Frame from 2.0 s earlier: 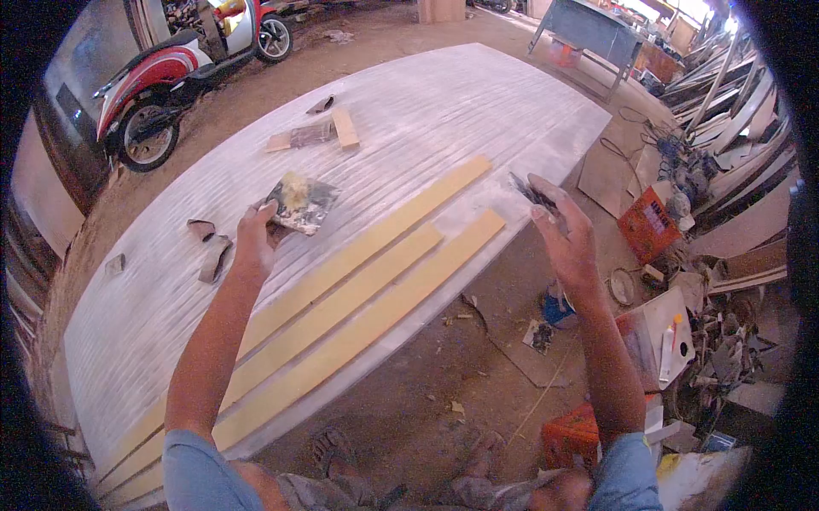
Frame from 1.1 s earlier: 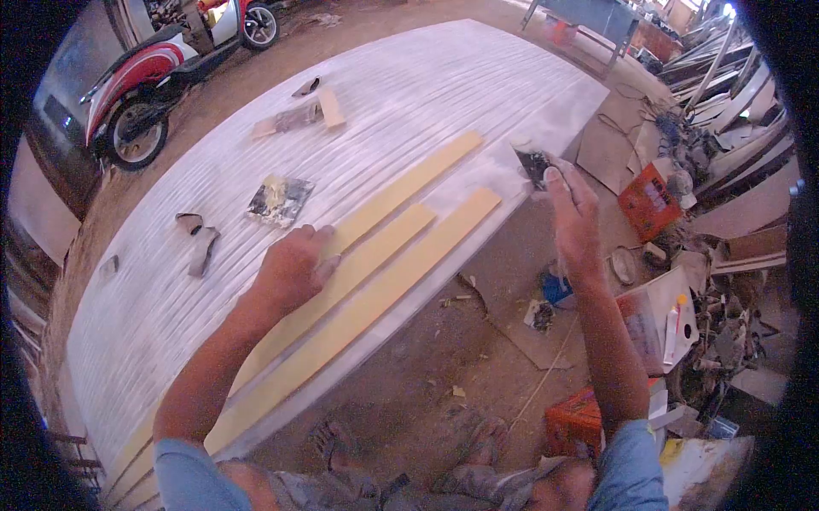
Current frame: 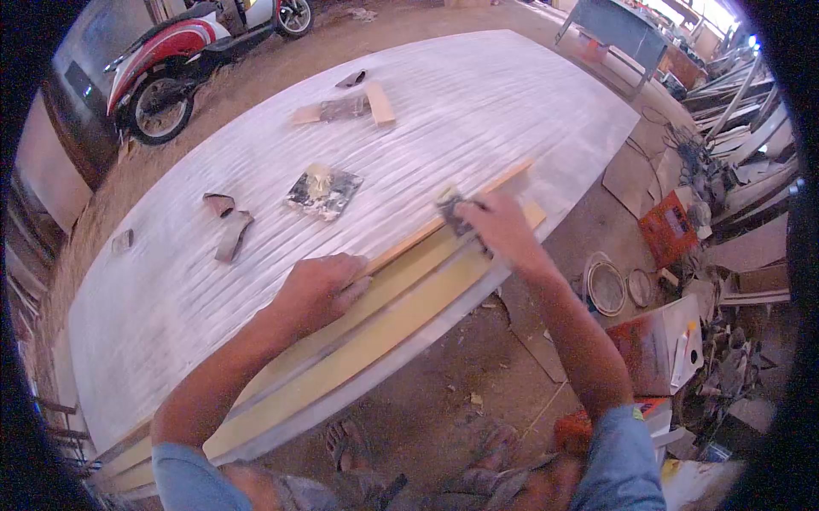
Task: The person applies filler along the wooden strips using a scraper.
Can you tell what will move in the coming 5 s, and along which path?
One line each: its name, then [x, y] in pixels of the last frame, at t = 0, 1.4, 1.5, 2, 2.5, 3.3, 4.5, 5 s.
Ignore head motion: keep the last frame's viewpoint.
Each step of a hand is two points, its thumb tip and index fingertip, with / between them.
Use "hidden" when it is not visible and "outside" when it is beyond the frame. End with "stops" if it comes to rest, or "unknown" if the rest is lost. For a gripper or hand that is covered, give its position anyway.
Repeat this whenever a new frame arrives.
black filler scraper: [454, 212] [302, 271] [292, 286] [343, 298] [353, 317] [344, 300] [332, 251] [349, 243]
long yellow wooden strip: [371, 266] [227, 357] [229, 352] [250, 342] [251, 343] [254, 343] [253, 327] [254, 329]
left hand: [363, 288]/[362, 270] [218, 374]/[213, 360] [219, 371]/[214, 358] [238, 361]/[233, 345] [238, 361]/[233, 346] [239, 361]/[235, 346] [233, 347]/[228, 328] [236, 351]/[229, 330]
right hand: [458, 207]/[462, 220] [307, 272]/[305, 263] [300, 299]/[294, 280] [351, 325]/[339, 286] [355, 338]/[348, 306] [347, 322]/[339, 287] [355, 263]/[321, 259] [372, 264]/[335, 254]

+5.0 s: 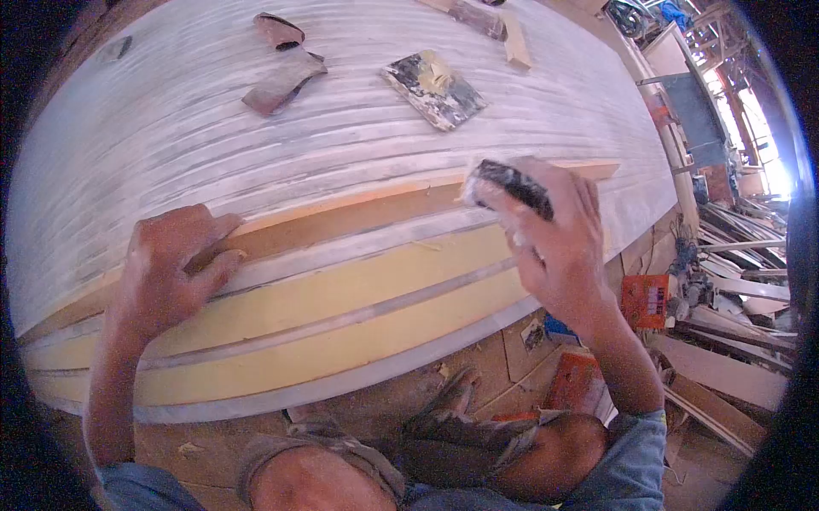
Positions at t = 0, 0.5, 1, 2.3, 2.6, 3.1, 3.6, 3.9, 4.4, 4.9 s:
black filler scraper: [507, 187] [475, 178] [531, 189] [474, 191] [515, 185] [401, 224] [380, 218] [435, 199] [533, 181] [528, 171]
long yellow wooden strip: [271, 233] [274, 228] [270, 238] [280, 247] [279, 248] [215, 271] [216, 270] [220, 269] [230, 262] [228, 261]
left hand: [229, 261]/[229, 224] [227, 253]/[228, 214] [230, 267]/[231, 233] [227, 271]/[236, 242] [221, 277]/[233, 247] [153, 306]/[153, 280] [156, 304]/[155, 278] [154, 305]/[153, 278] [150, 301]/[149, 277] [148, 303]/[147, 275]
right hand: [516, 227]/[484, 191] [479, 212]/[453, 186] [531, 232]/[513, 186] [499, 229]/[464, 209] [537, 219]/[509, 199] [457, 245]/[401, 217] [423, 254]/[375, 237] [466, 237]/[432, 219] [552, 211]/[528, 189] [545, 202]/[521, 178]

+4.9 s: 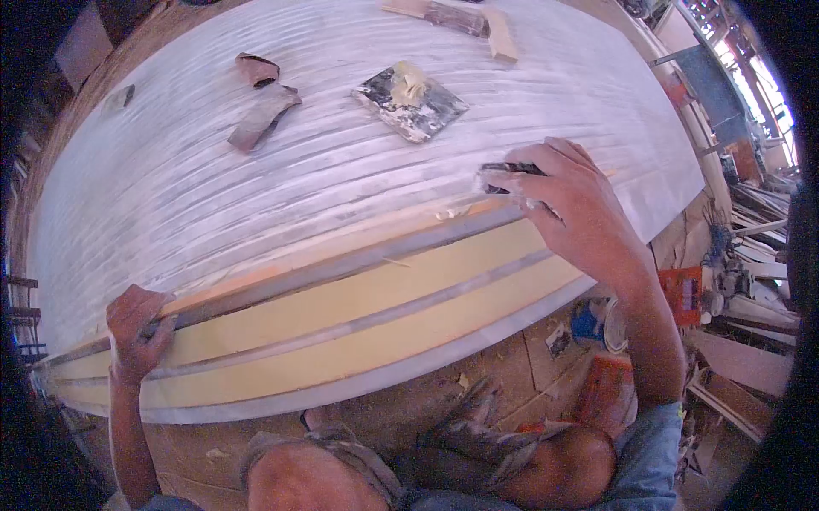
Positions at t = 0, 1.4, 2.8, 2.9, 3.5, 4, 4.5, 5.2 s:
black filler scraper: [504, 175] [495, 205] [553, 200] [551, 193] [561, 189] [604, 181] [573, 193] [588, 180]
left hand: [165, 322]/[162, 298] [146, 331]/[145, 310] [143, 330]/[139, 308] stops
right hand: [528, 207]/[497, 184] [529, 230]/[496, 206] [587, 210]/[565, 195] [582, 212]/[561, 196] [582, 214]/[557, 200] [619, 201]/[600, 187] [598, 208]/[579, 188] [608, 202]/[587, 190]

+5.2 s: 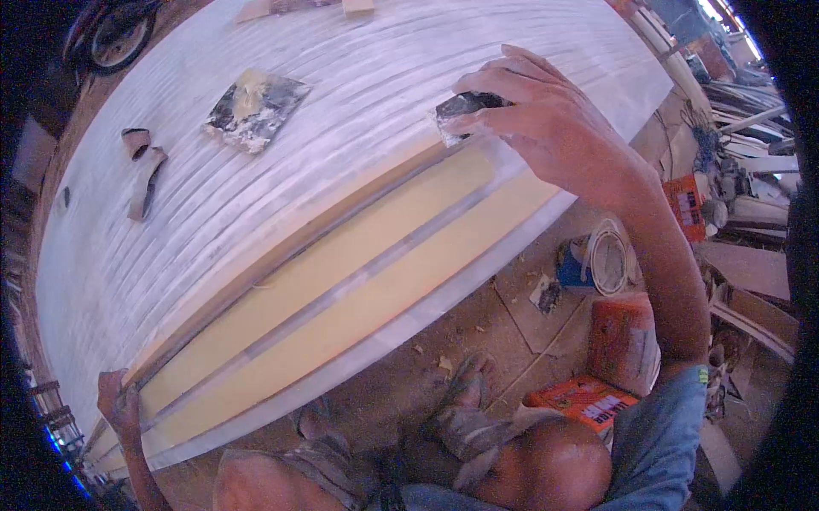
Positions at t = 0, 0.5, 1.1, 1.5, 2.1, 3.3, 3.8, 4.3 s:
black filler scraper: [466, 111] [511, 92] [518, 96] [493, 112] [488, 97] [512, 100] [523, 89] [570, 56]
long yellow wooden strip: [196, 321] [192, 316] [194, 318] [195, 314] [193, 318] [191, 312] [191, 314] [133, 354]
left hand: [131, 390]/[122, 373] [128, 390]/[118, 373] [130, 387]/[120, 373] [129, 381]/[119, 368] [129, 385]/[119, 372] [130, 385]/[120, 374] [131, 383]/[122, 373] [211, 303]/[199, 261]
right hand: [507, 129]/[468, 124] [539, 108]/[512, 98] [545, 115]/[511, 98] [528, 131]/[494, 112] [520, 119]/[491, 99] [541, 120]/[514, 105] [546, 103]/[520, 92] [586, 80]/[568, 45]

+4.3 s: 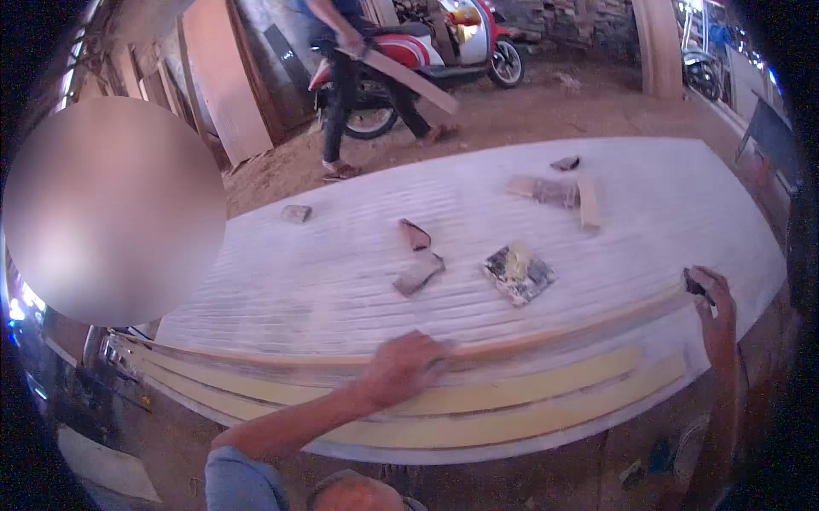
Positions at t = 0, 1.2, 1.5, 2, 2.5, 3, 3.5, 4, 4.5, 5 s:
black filler scraper: [696, 285] [443, 330] [410, 344] [461, 336] [465, 344] [461, 341] [527, 330] [529, 331] [518, 332] [576, 317]
left hand: [439, 371]/[451, 343] [325, 369]/[325, 355] [326, 369]/[327, 355] [323, 370]/[325, 355] [321, 366]/[323, 353] [324, 368]/[322, 354] [317, 368]/[320, 354] stops
right hand: [701, 302]/[696, 278] [455, 352]/[434, 336] [431, 366]/[407, 353] [484, 362]/[455, 347] [490, 358]/[461, 345] [479, 365]/[459, 350] [547, 352]/[525, 339] [557, 349]/[528, 334] [534, 355]/[512, 343] [595, 334]/[574, 326]

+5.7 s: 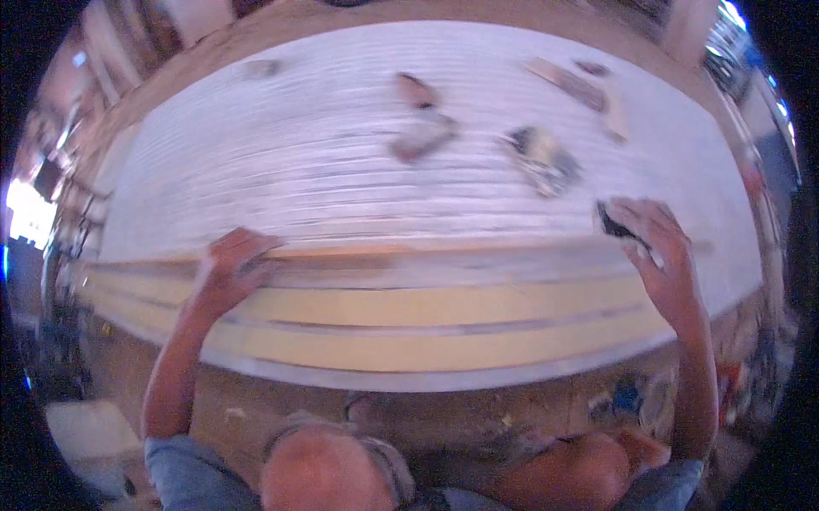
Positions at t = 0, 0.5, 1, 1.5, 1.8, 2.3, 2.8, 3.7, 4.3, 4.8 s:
black filler scraper: [617, 222] [222, 257] [298, 211] [438, 263] [363, 260] [239, 261] [197, 169] [232, 246] [209, 238] [243, 242]
long yellow wooden strip: [307, 253] [202, 258] [218, 260] [254, 261] [244, 259] [216, 255] [213, 255] [206, 256] [207, 254] [215, 256]
left hand: [268, 269]/[275, 241] [188, 267]/[181, 251] stops
right hand: [629, 245]/[614, 207] [251, 271]/[221, 250] [296, 197]/[309, 201] [427, 252]/[446, 259] [355, 249]/[375, 260] [230, 253]/[249, 259] [185, 164]/[198, 163] [248, 263]/[224, 245] [229, 255]/[204, 248] [260, 258]/[238, 250]

